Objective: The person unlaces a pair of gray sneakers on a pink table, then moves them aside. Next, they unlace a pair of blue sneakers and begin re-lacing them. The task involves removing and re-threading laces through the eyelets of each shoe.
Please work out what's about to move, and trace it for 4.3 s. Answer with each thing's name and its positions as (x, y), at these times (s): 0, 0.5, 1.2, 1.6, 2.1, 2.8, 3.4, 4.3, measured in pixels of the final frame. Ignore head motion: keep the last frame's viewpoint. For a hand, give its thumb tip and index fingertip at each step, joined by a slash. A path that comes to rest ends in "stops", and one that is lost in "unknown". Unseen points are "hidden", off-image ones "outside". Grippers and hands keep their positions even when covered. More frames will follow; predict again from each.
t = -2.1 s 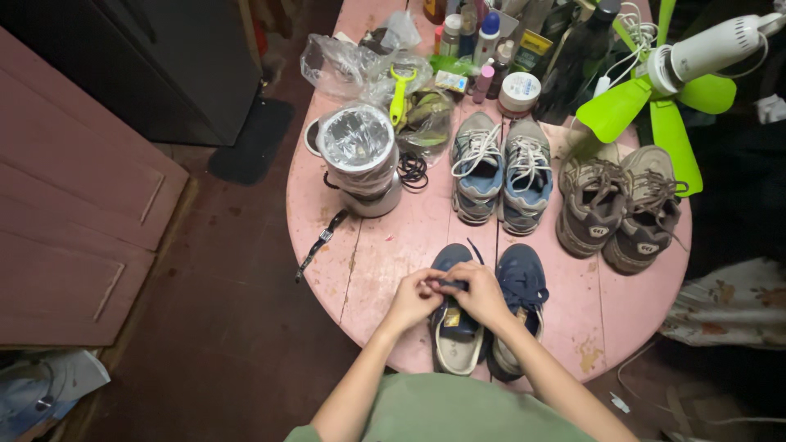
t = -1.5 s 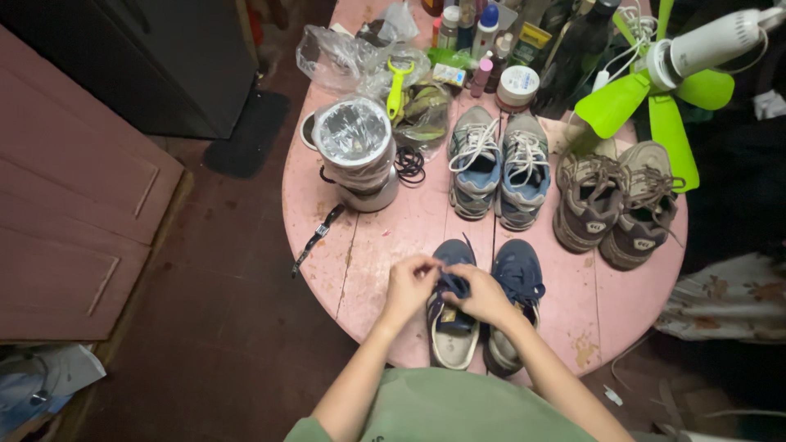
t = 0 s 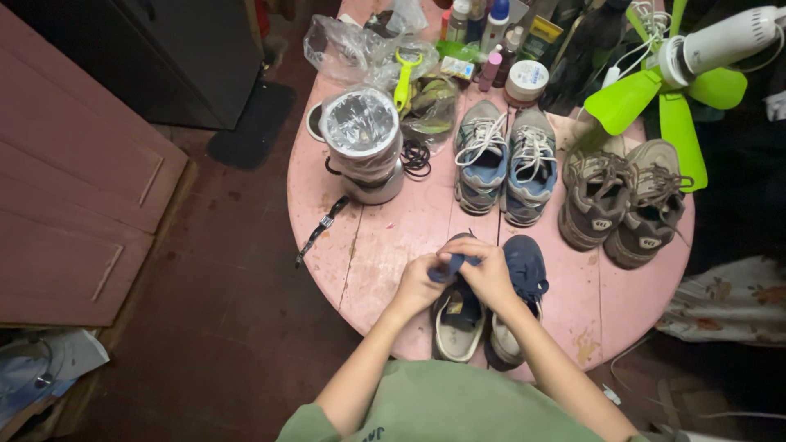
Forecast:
navy blue shoelace: (452, 265) (454, 274) (456, 265) (461, 239) (425, 253) (424, 259) (455, 249) (429, 256)
left hand: (451, 278)/(448, 265) (441, 276)/(450, 264) (446, 264)/(446, 259) (462, 276)/(457, 265) (376, 229)/(372, 208) (449, 295)/(447, 263) (463, 253)/(455, 251) (452, 298)/(433, 262)
right hand: (447, 258)/(443, 253) (464, 274)/(454, 262) (458, 279)/(454, 266) (457, 247)/(452, 233) (473, 279)/(473, 268) (522, 207)/(522, 201) (492, 242)/(498, 215) (479, 276)/(479, 269)

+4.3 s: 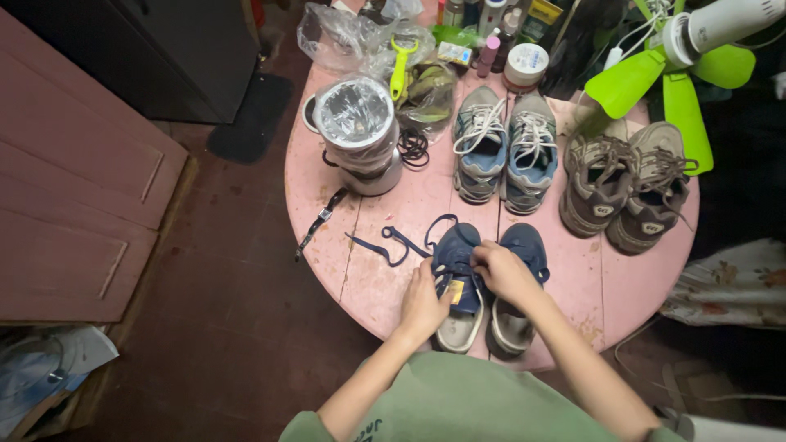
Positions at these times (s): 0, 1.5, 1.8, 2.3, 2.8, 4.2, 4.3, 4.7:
navy blue shoelace: (426, 250) (430, 256) (428, 257) (430, 257) (438, 259) (449, 257) stops
left hand: (450, 292)/(430, 257) (440, 298)/(434, 260) (436, 303)/(431, 263) (434, 303)/(430, 258) stops
right hand: (477, 269)/(477, 262) (482, 271)/(487, 264) (484, 261)/(489, 255) (490, 251)/(493, 248) (504, 247)/(505, 239) (504, 233)/(497, 238) (517, 227)/(515, 226) (520, 218)/(514, 244)

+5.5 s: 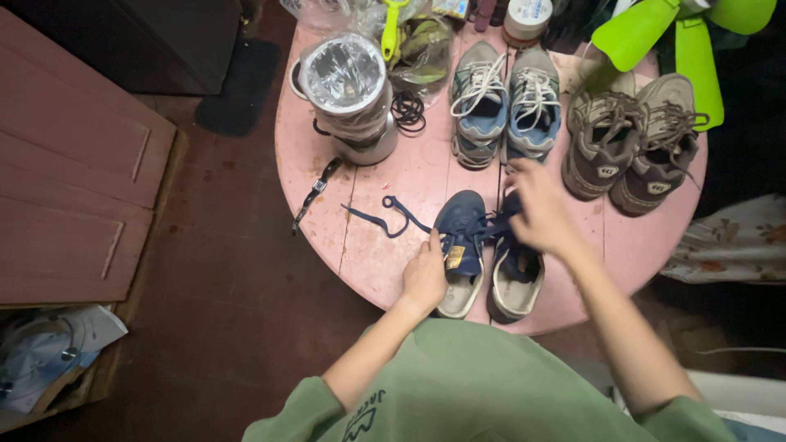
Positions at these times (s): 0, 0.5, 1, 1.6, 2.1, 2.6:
navy blue shoelace: (461, 232) (450, 233) (453, 234) (453, 234) (456, 232) (443, 234)
right hand: (517, 214)/(511, 188) (484, 243)/(486, 233) (490, 235)/(490, 224) (485, 243)/(486, 231) (533, 210)/(540, 193) (465, 237)/(461, 230)

